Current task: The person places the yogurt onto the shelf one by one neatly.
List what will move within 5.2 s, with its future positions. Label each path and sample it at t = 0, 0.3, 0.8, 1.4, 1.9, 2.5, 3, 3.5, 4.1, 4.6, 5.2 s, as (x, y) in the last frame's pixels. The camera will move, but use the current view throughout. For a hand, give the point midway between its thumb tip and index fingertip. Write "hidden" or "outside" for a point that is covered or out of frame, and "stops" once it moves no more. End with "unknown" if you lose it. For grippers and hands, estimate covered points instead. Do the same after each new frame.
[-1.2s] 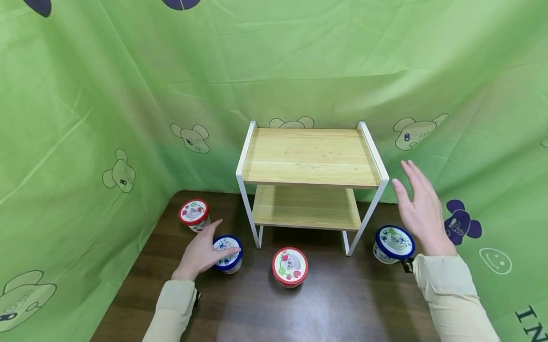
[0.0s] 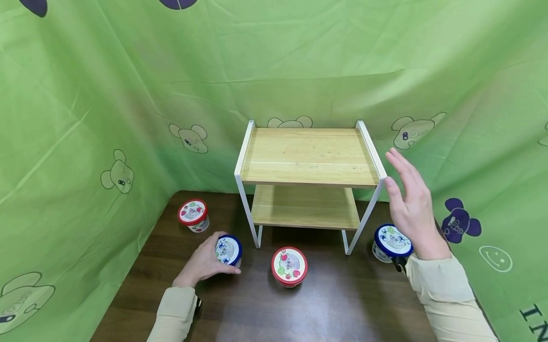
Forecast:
yogurt cup with blue lid: (228, 254) (228, 253) (228, 253) (230, 251) (232, 250) (234, 246) (236, 243) (237, 243) (241, 240) (245, 237) (249, 231)
left hand: (237, 253) (236, 254) (235, 255) (236, 250) (239, 250) (241, 242) (243, 240) (246, 240) (248, 238) (253, 235) (257, 228)

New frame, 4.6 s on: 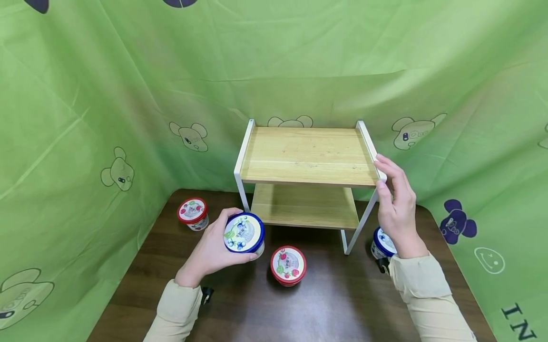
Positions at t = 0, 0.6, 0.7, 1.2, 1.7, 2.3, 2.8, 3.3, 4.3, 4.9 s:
yogurt cup with blue lid: (245, 236) (249, 230) (250, 229) (255, 227) (257, 221) (260, 214) (262, 210) (264, 205) (266, 188) (267, 176)
left hand: (253, 234) (257, 227) (258, 226) (264, 225) (267, 220) (269, 213) (270, 210) (272, 205) (268, 189) (270, 175)

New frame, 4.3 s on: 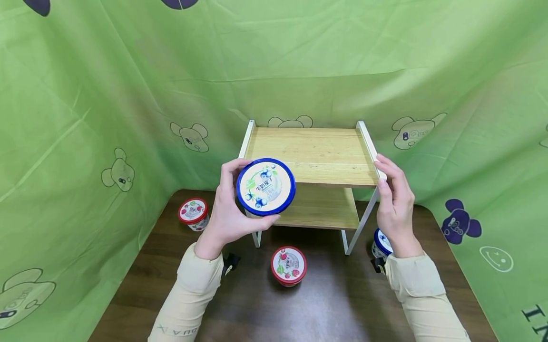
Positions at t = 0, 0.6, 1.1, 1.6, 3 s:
yogurt cup with blue lid: (265, 189) (267, 177) (268, 168) (268, 160) hidden
left hand: (268, 190) (269, 176) (270, 167) (270, 160) unknown

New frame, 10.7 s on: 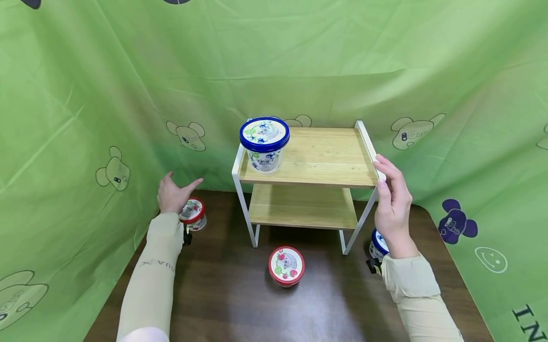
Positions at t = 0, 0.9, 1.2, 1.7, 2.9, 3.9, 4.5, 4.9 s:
yogurt cup with red lid: (193, 214) (193, 214) (193, 214) (193, 214) (193, 214) (193, 211) (199, 203) (201, 200)
left hand: (188, 175) (191, 200) (190, 205) (192, 209) (193, 213) (195, 209) (201, 198) (202, 195)

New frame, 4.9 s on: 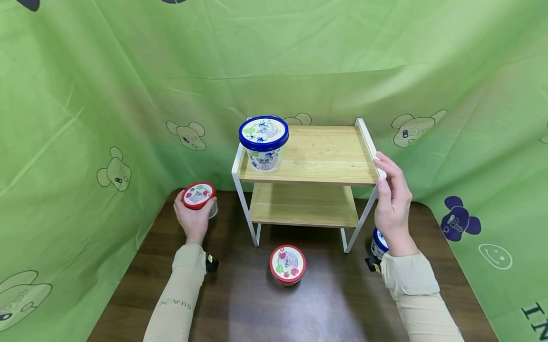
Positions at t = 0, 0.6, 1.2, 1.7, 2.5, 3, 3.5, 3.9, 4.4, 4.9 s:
yogurt cup with red lid: (200, 199) (202, 199) (205, 200) (206, 200) (207, 206) (209, 208) (213, 211) (219, 213) (228, 218) (239, 220)
left hand: (203, 194) (204, 193) (205, 195) (208, 197) (210, 203) (212, 206) (216, 209) (223, 211) (233, 216) (245, 218)

